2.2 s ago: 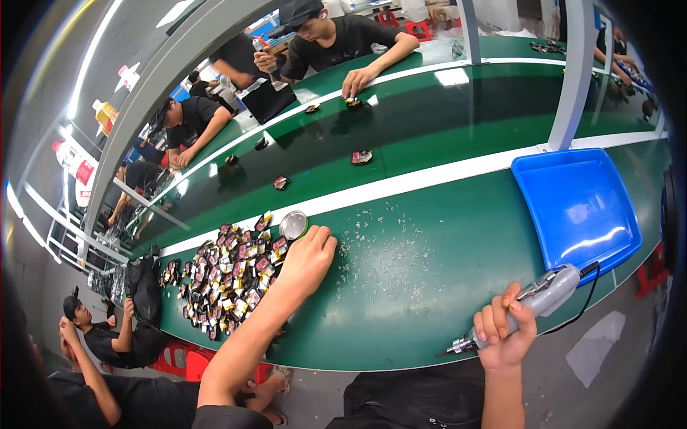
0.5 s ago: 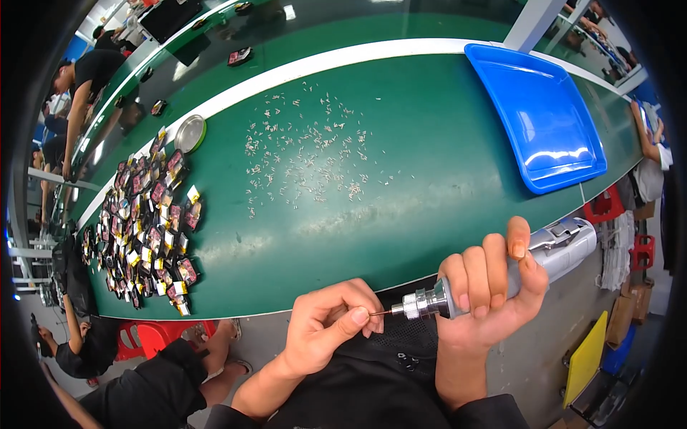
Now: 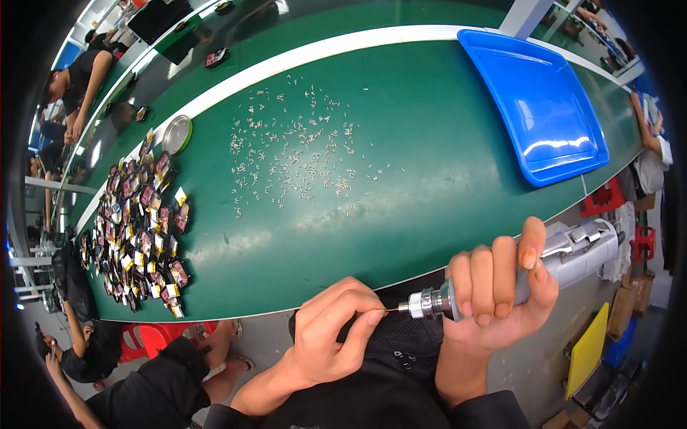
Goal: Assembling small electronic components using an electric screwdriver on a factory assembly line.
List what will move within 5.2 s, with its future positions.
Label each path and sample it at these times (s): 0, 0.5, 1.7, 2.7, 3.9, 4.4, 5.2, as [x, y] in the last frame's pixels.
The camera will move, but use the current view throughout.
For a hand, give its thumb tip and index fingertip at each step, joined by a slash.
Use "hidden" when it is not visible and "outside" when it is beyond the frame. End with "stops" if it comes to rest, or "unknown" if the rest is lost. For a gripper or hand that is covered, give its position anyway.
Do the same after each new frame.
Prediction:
silver electric screwdriver: [521, 273] [500, 231] [504, 223] [459, 285] [522, 239] [496, 221] [517, 211]
small black and pink electronic component: [143, 114] [143, 114] [243, 124] [401, 263] [397, 261] [395, 257] [391, 263]
left hand: [379, 307]/[376, 309] [181, 200]/[192, 206] [225, 160]/[245, 125] [367, 284]/[381, 258] [359, 292]/[380, 264] [364, 288]/[378, 266] [362, 295]/[376, 263]
right hand: [542, 258]/[530, 259] [515, 207]/[506, 205] [488, 214]/[480, 212] [427, 294]/[418, 290] [554, 223]/[536, 225] [526, 211]/[513, 216] [453, 238]/[466, 233]

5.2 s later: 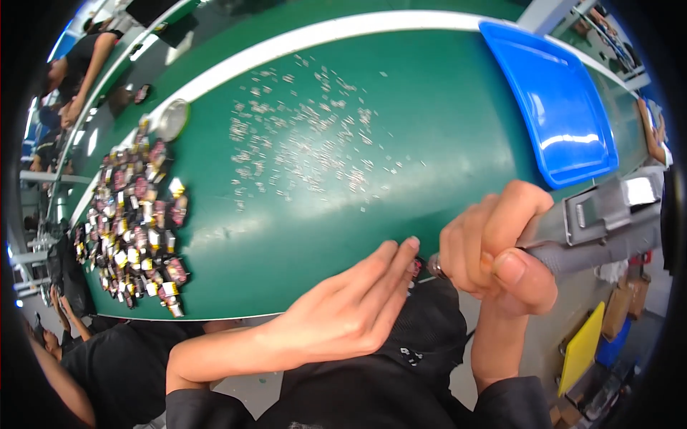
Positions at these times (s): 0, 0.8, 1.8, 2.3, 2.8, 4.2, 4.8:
silver electric screwdriver: [558, 234] [524, 218] [528, 222] [536, 254] [537, 310] [511, 226] [513, 220]
small black and pink electronic component: [142, 93] [142, 93] [142, 93] [142, 93] [142, 93] [116, 135] [132, 101]
left hand: [381, 297]/[397, 266] [172, 177]/[165, 147] [237, 165]/[229, 164] [339, 312]/[337, 308] [366, 336]/[382, 337] [115, 135]/[104, 131] [133, 104]/[131, 92]
right hand: [498, 257]/[505, 249] [517, 213]/[508, 215] [521, 217]/[512, 218] [544, 230]/[533, 232] [574, 292]/[562, 293] [516, 205]/[505, 209] [513, 210]/[504, 210]

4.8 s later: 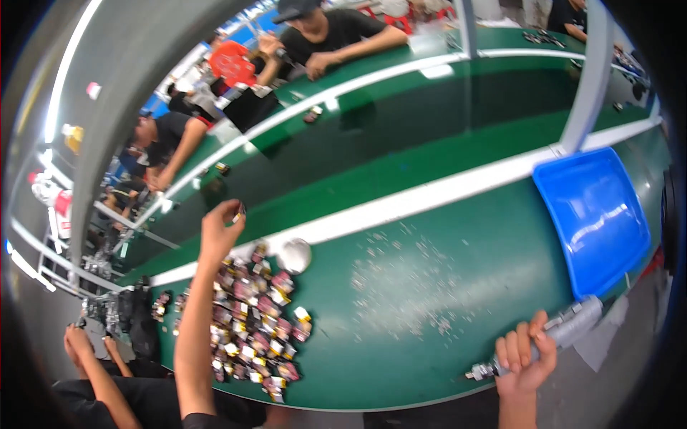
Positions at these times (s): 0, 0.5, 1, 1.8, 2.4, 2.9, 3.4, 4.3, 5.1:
silver electric screwdriver: [542, 337] [550, 369] [522, 385] [517, 384] [554, 365] [538, 352] [546, 353] [549, 331] [555, 332]
small black and pink electronic component: [238, 212] [449, 379] [460, 375] [467, 374] [467, 380] [470, 378] [472, 375] hidden hidden
left hand: [241, 217]/[238, 204] [427, 389]/[446, 368] [443, 385]/[457, 368] [444, 392]/[461, 372] [443, 394]/[455, 376] [446, 391]/[455, 378] [443, 396]/[457, 376] [246, 316]/[234, 298] [341, 280]/[340, 278]
right hand: [543, 330]/[537, 331] [557, 358]/[552, 357] [514, 386]/[508, 386] [494, 387]/[487, 386] [572, 352]/[561, 353] [553, 339]/[545, 342] [501, 368]/[514, 360] [545, 324]/[537, 324] [542, 332]/[538, 331]

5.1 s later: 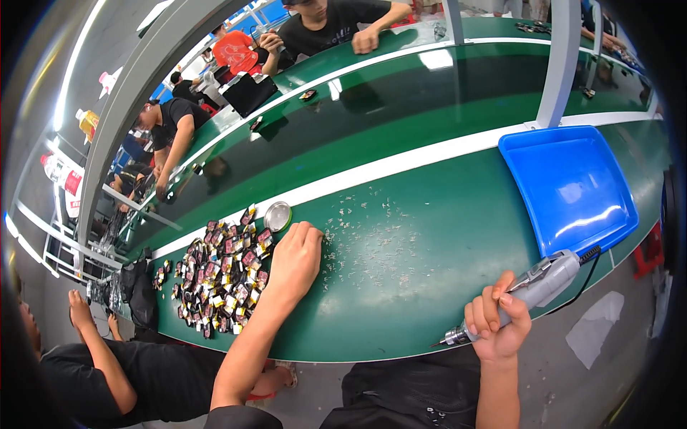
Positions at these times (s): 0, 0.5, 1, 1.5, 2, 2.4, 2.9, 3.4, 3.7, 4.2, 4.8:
silver electric screwdriver: [521, 297] [523, 299] [544, 341] [526, 359] [538, 355] [544, 345] [586, 318] [614, 279] [626, 265] [623, 268] [620, 271]
small black and pink electronic component: [588, 93] [588, 93] [588, 93] [588, 93] [588, 93] [588, 93] [588, 93] [588, 93] [588, 93] [582, 81] [572, 117]
left hand: [317, 239]/[317, 237] [372, 328]/[369, 328] [419, 360]/[423, 366] [412, 372]/[422, 382] [432, 363]/[431, 371] [431, 363]/[432, 375] [463, 279]/[452, 287] [523, 104]/[529, 103] [552, 99]/[558, 102] [564, 108]/[565, 91] [534, 97]/[535, 95]
right hand: [506, 295]/[501, 293] [500, 297]/[495, 293] [566, 328]/[560, 324] [556, 341]/[548, 339] [556, 342]/[547, 342] [544, 339]/[535, 337] [588, 310]/[587, 306] [597, 286]/[589, 282] [601, 286]/[593, 283] [597, 289]/[589, 288] [595, 280]/[588, 278]

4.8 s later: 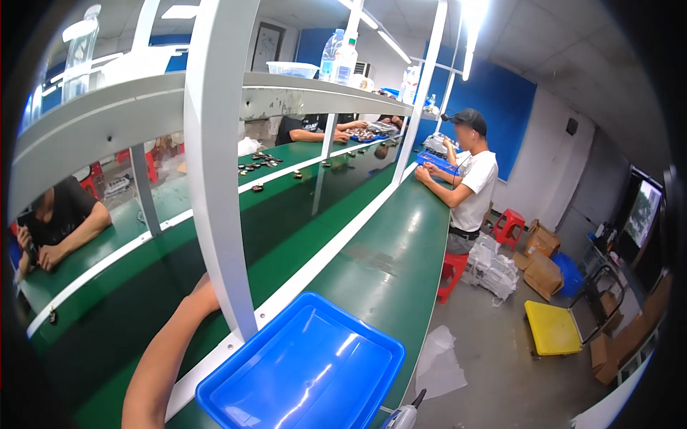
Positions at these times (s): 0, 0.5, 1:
silver electric screwdriver: [401, 418] outside outside
small black and pink electronic component: [243, 357] outside hidden
left hand: [233, 279]/[235, 273] outside unknown

